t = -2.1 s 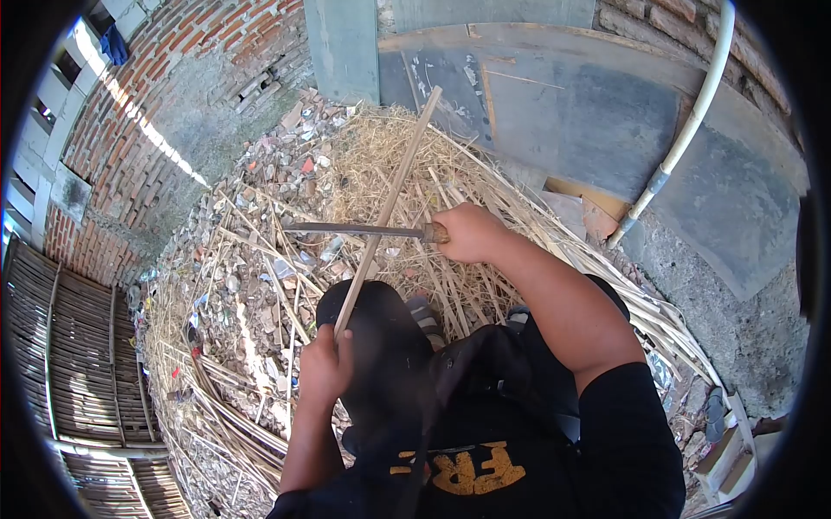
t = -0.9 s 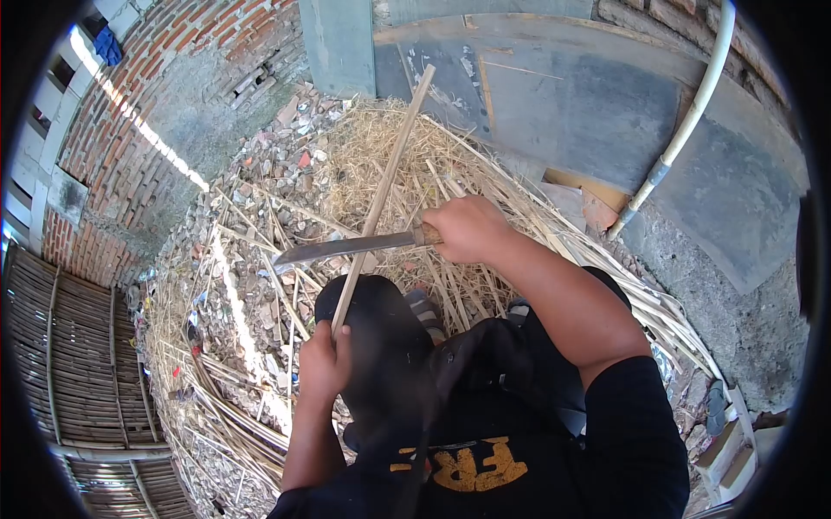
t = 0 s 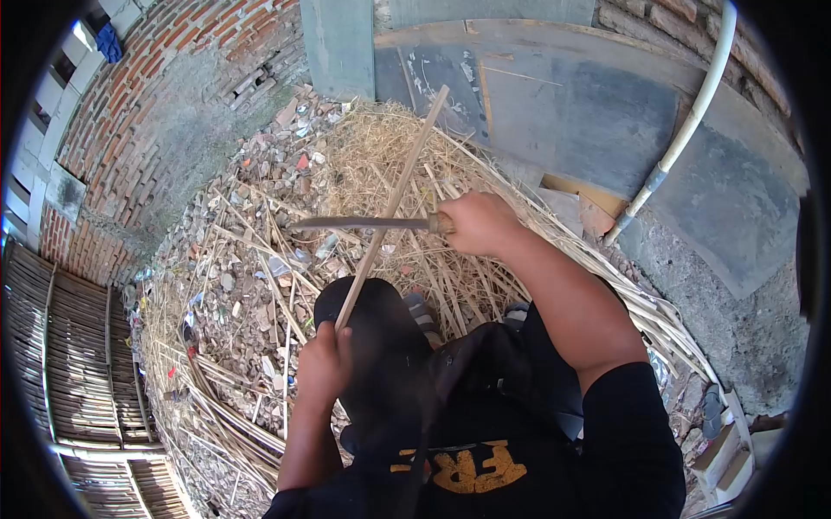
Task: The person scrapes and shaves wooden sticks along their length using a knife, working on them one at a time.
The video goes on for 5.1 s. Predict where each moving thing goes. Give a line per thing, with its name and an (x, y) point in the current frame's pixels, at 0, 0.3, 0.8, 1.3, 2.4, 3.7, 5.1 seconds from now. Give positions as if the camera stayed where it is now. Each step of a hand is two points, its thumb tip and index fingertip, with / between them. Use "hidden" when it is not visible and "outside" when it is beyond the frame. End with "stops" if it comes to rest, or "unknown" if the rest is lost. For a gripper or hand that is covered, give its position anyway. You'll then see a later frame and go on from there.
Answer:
long knife with wooden handle: (377, 223) (387, 181) (358, 257) (360, 258) (380, 204) (358, 257) (354, 257)
right hand: (458, 235)/(452, 226) (450, 220)/(449, 210) (445, 249)/(438, 242) (442, 254)/(438, 244) (455, 227)/(450, 218) (430, 271)/(437, 249) (433, 270)/(433, 252)

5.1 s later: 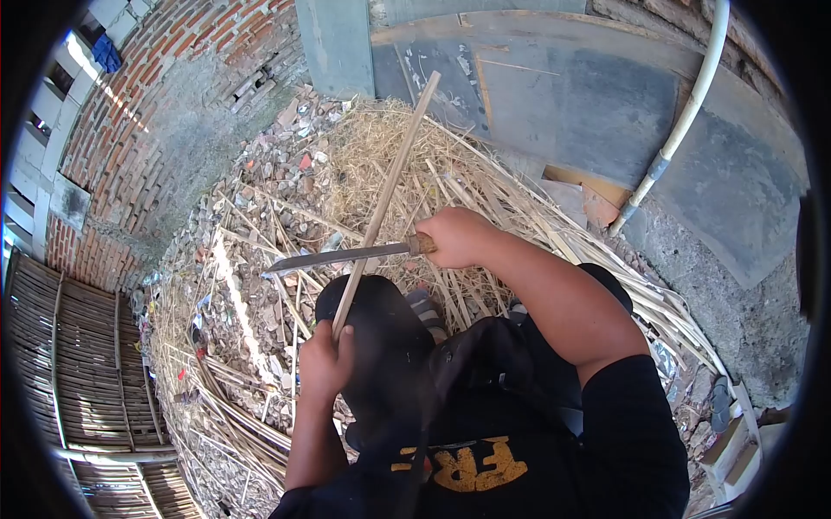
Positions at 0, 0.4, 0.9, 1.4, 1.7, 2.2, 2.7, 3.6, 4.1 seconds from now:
long knife with wooden handle: (353, 254) (357, 255) (360, 266) (363, 259) (364, 255) (355, 271) (353, 273) (363, 223) (362, 210)
wide bamboo stick: (383, 205) (384, 205) (391, 207) (376, 236) (369, 244) (375, 242) (375, 238) (371, 233) (371, 228)
right hand: (432, 265)/(433, 246) (434, 252)/(436, 244) (441, 251)/(443, 237) (442, 250)/(441, 241) (441, 251)/(438, 244) (435, 254)/(431, 245) (429, 250)/(428, 242) (441, 232)/(441, 221) (442, 226)/(441, 213)

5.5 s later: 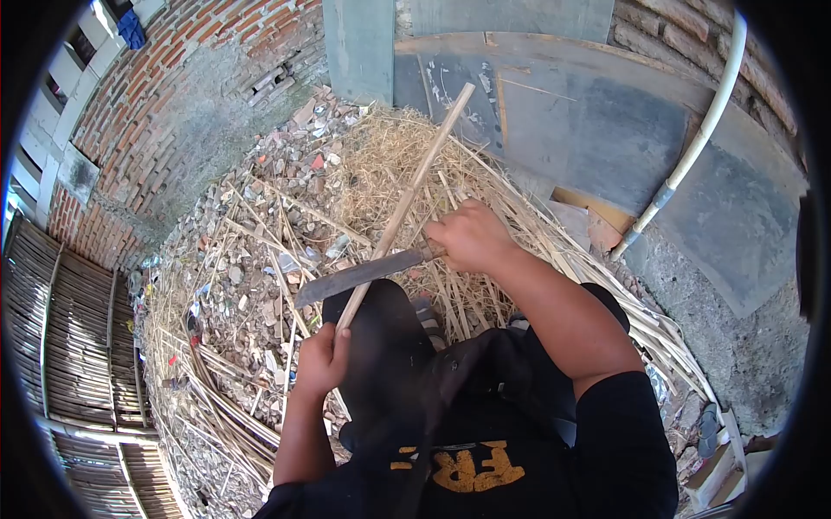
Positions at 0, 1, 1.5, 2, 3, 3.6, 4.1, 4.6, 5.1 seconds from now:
long knife with wooden handle: (371, 270) (460, 146) (505, 106) (579, 141) (605, 143) (601, 360) (599, 310) (604, 288) (601, 302)
wide bamboo stick: (390, 234) (393, 229) (361, 232) (309, 264) hidden hidden hidden hidden hidden
left hand: (344, 329)/(334, 347) (344, 333)/(335, 346) (337, 335)/(333, 351) (295, 343)/(297, 352) (314, 331)/(314, 327) (305, 275)/(308, 277) (347, 246)/(347, 250) (348, 253)/(346, 260) (359, 253)/(353, 260)
right hand: (450, 242)/(446, 233) (494, 196)/(502, 183) (509, 165)/(518, 173) (571, 183)/(584, 191) (597, 217)/(611, 216) (593, 382)/(600, 380) (602, 347)/(610, 343) (616, 322)/(619, 311) (609, 329)/(615, 319)

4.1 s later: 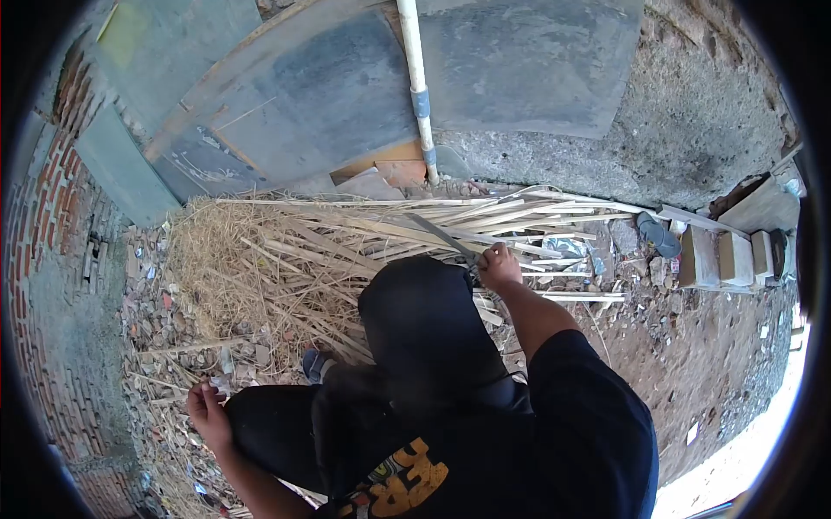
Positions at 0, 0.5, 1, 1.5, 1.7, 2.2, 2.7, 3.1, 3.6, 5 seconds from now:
long knife with wooden handle: (451, 241) (442, 217) (451, 229) hidden hidden hidden (460, 199) (468, 172) (543, 181) (515, 153)
long thin bamboo stick: hidden hidden hidden hidden hidden hidden (541, 230) (484, 211) (506, 231) (309, 396)
left hand: (203, 384)/(208, 385) (206, 390)/(211, 394) (210, 386)/(214, 392) (212, 383)/(213, 388) (212, 381)/(214, 385) (210, 390)/(213, 390) (210, 398)/(213, 395) (210, 396)/(213, 394) (211, 392)/(213, 391) (265, 434)/(248, 427)
right hand: (480, 268)/(486, 258) (476, 236)/(473, 223) (476, 245)/(477, 231) (475, 250)/(483, 240) (480, 253)/(491, 240) (491, 259)/(501, 244) (504, 228)/(509, 207) (529, 202)/(537, 190) (600, 221)/(609, 207) (595, 248)/(600, 216)

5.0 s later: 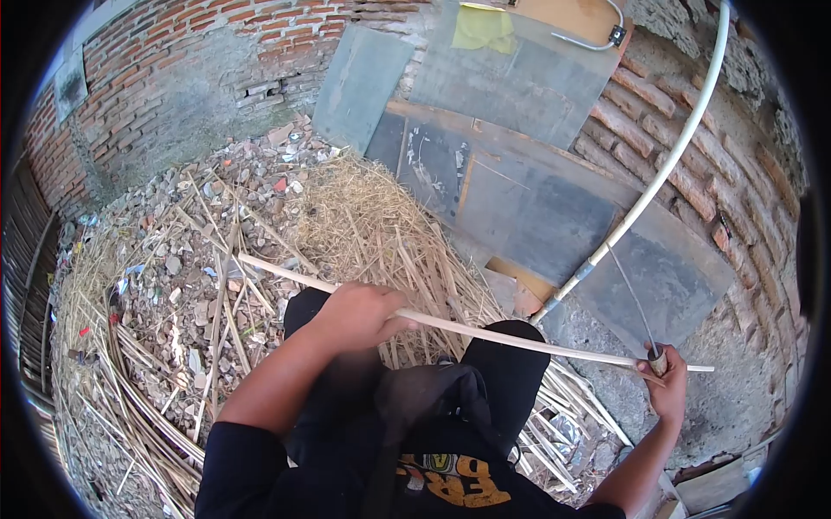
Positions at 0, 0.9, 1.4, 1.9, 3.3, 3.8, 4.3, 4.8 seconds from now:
long knife with wooden handle: (639, 309) (689, 448) (651, 291) (388, 242) (365, 272) (376, 259) (382, 245) (363, 261)
long thin bamboo stick: (474, 332) (372, 271) (358, 281) (373, 221) (361, 261) (362, 274) stops
left hand: (412, 325)/(392, 310) (307, 320)/(294, 324) (305, 342)/(291, 352) (306, 336)/(291, 352) (310, 318)/(296, 332) (315, 325)/(298, 338) (308, 347)/(294, 359) (307, 343)/(294, 357)
right hand: (642, 366)/(650, 354) (669, 477)/(672, 480) (649, 349)/(658, 348) (441, 272)/(449, 259) (419, 288)/(421, 276) (426, 287)/(425, 278) (430, 280)/(426, 271) (415, 287)/(412, 284)

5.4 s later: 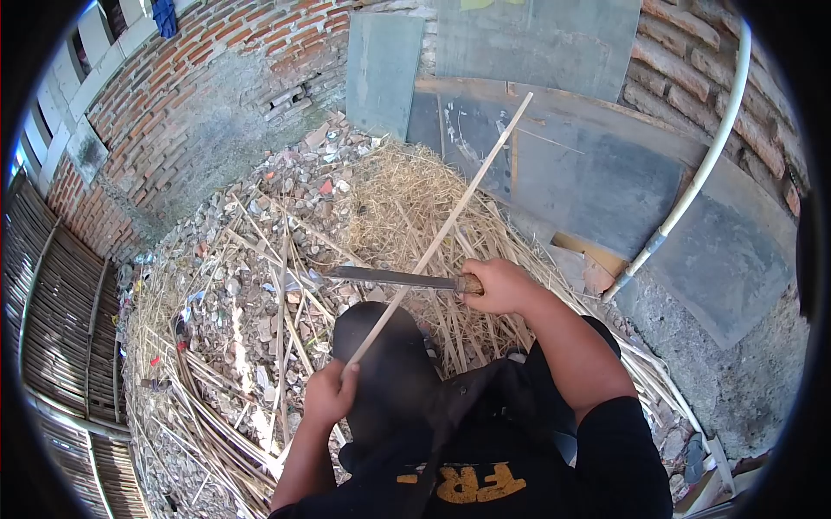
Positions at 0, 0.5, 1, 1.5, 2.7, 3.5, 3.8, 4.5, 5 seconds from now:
long knife with wooden handle: (405, 279) (404, 283) (410, 255) (441, 227) (420, 241) (417, 260) (443, 224) (408, 285) (415, 265)
right hand: (463, 299)/(469, 280) (474, 297)/(480, 281) (477, 284)/(477, 270) (490, 266)/(490, 253) (478, 278)/(481, 266) (482, 283)/(483, 273) (490, 265)/(495, 257) (479, 296)/(481, 286) (481, 289)/(480, 277)

